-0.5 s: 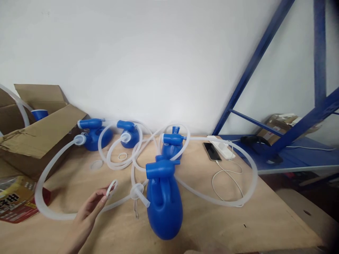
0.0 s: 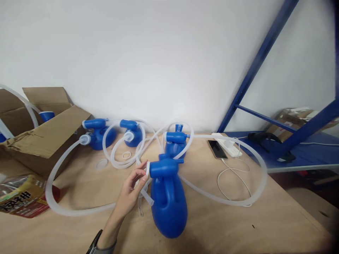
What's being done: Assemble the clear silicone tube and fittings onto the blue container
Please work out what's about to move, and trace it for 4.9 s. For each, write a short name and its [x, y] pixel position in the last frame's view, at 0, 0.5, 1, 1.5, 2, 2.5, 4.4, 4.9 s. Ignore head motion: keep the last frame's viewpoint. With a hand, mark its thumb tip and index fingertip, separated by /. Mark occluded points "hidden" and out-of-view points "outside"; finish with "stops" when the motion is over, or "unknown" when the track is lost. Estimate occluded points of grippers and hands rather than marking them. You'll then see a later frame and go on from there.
blue plastic jug with handle: [169, 207] [169, 207] [172, 206] [175, 205] [176, 205] [176, 209] [191, 209] [191, 213]
blue funnel cup with spout: [164, 168] [164, 168] [166, 171] [167, 172] [169, 172] [168, 173] [180, 179] [179, 189]
large white silicone ring: [148, 169] [150, 169] [152, 170] [155, 169] [156, 167] [153, 175] [174, 191] [178, 206]
small white silicone ring: [127, 155] [127, 155] [127, 155] [127, 155] [127, 155] [127, 155] [126, 156] [115, 194]
left hand: [146, 175]/[146, 178] [150, 173]/[148, 160] [152, 182]/[153, 162] [148, 178]/[157, 176] [151, 178]/[158, 176] [154, 185]/[154, 168] [131, 158]/[127, 155] [115, 190]/[121, 191]

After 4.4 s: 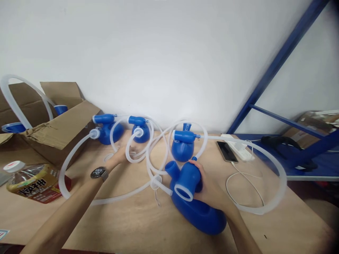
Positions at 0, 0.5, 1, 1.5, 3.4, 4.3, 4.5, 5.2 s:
blue plastic jug with handle: [199, 212] [198, 215] [196, 215] [195, 214] [195, 204] [197, 212] [197, 212] [193, 214]
blue funnel cup with spout: [188, 180] [186, 189] [182, 190] [180, 191] [182, 193] [183, 192] stops
large white silicone ring: [183, 192] [188, 209] [183, 210] [180, 211] [184, 218] [186, 216] [186, 216] [180, 208]
small white silicone ring: [133, 152] [123, 189] [154, 182] [158, 184] [161, 182] [157, 186] [162, 188] [158, 186]
left hand: [138, 154]/[134, 151] [122, 185]/[128, 186] [153, 186]/[159, 177] [155, 191]/[159, 185] [150, 189]/[167, 187] [171, 200]/[169, 175] [176, 195]/[176, 171] [152, 168]/[156, 169]
right hand: [185, 192]/[188, 161] [188, 207]/[180, 168] [183, 210]/[174, 168] [183, 210]/[173, 166] [181, 205]/[177, 167] [183, 204]/[179, 172] [183, 203]/[179, 170] [184, 200]/[186, 167]

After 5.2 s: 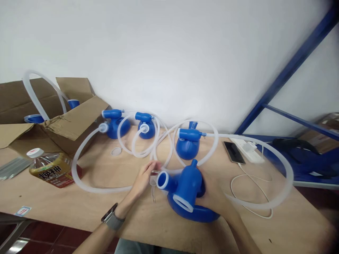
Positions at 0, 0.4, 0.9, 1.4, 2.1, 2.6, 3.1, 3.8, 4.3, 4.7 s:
blue plastic jug with handle: [196, 210] [195, 208] [194, 207] [194, 206] [194, 207] [194, 206] [194, 206] [196, 207] [197, 207] [199, 203]
large white silicone ring: [183, 203] [180, 198] [180, 197] [180, 198] [180, 198] [180, 198] [180, 199] [177, 203] [177, 202] [177, 207]
clear silicone tube with end fittings: [155, 157] [152, 158] [147, 155] [150, 157] [145, 154] [139, 156] [142, 153] [148, 148] [142, 151] [142, 152]
left hand: [156, 163]/[161, 164] [153, 184]/[157, 172] [141, 165]/[144, 159] [148, 181]/[152, 166] [139, 176]/[145, 160] [155, 181]/[165, 164] [155, 172]/[168, 169] [154, 189]/[172, 173] [161, 186]/[178, 171] [165, 186]/[178, 170]
right hand: [187, 196]/[190, 164] [187, 195]/[190, 163] [187, 194]/[191, 162] [187, 194]/[190, 163] [188, 194]/[190, 164] [187, 193]/[191, 162] [187, 193]/[190, 162] [188, 197]/[192, 170] [189, 196]/[191, 171] [190, 199]/[190, 176]

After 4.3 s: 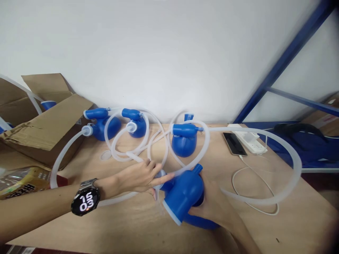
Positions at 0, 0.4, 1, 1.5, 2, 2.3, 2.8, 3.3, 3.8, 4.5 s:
blue plastic jug with handle: [195, 217] [198, 212] [198, 212] [203, 217] [204, 218] [205, 218] [204, 217] [203, 216] [203, 215] [196, 207]
blue funnel cup with spout: [184, 195] [184, 198] [185, 201] [194, 197] [194, 195] [195, 197] [194, 196] [195, 193] [196, 190] [197, 184]
large white silicone ring: [172, 212] [172, 220] [174, 224] [187, 221] [188, 218] [188, 218] [187, 217] [188, 211] [188, 207] [186, 195]
clear silicone tube with end fittings: [130, 155] [129, 157] [127, 171] [123, 199] [119, 197] [119, 200] [120, 203] [118, 196] [119, 201] [124, 182]
left hand: [154, 193]/[173, 174] [159, 193]/[172, 173] [167, 198]/[160, 169] [171, 184]/[156, 175] [174, 186]/[171, 187] [177, 185]/[172, 189] [174, 184]/[173, 187] [174, 189]/[173, 187] [177, 191]/[178, 187] [110, 156]/[107, 159]
right hand: [185, 204]/[187, 172] [187, 208]/[187, 179] [187, 209]/[185, 176] [192, 209]/[190, 172] stops

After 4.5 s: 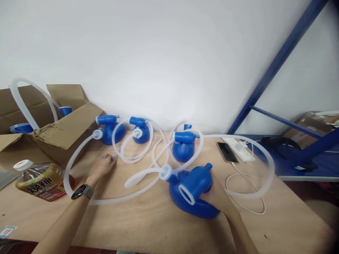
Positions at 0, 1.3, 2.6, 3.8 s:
blue plastic jug with handle: [195, 204] [191, 209] [192, 208] [187, 200]
blue funnel cup with spout: [196, 183] [197, 195] [198, 188] [205, 192]
large white silicone ring: [186, 194] [189, 208] [187, 197] [204, 206]
clear silicone tube with end fittings: [128, 184] [122, 221] [93, 230] [102, 218]
clear round lid with strap: [113, 158] [99, 171] stops
left hand: [116, 159]/[113, 162] [140, 198]/[144, 190] [103, 173]/[112, 165] [126, 159]/[129, 145]
right hand: [192, 190]/[198, 166] [194, 201]/[212, 163] [193, 195]/[216, 163] [215, 182]/[204, 163]

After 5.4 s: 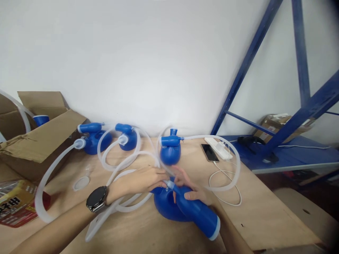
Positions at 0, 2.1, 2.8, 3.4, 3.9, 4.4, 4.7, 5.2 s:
blue funnel cup with spout: [196, 212] [180, 194] [187, 196] [189, 194] [193, 193] [181, 214] [178, 215] [161, 223]
large white silicone ring: [215, 229] [206, 199] [212, 201] [213, 200] [214, 200] [205, 216] [203, 220] [187, 227]
clear silicone tube with end fittings: [90, 234] hidden [82, 242] [83, 243] [111, 190] [68, 246] [68, 238] [51, 247]
right hand: [182, 197]/[169, 166] [184, 203]/[189, 183] [193, 189]/[194, 183] [195, 192]/[198, 183] [199, 191]/[200, 185] [191, 209]/[188, 197] [184, 213]/[189, 199] [165, 234]/[173, 210]

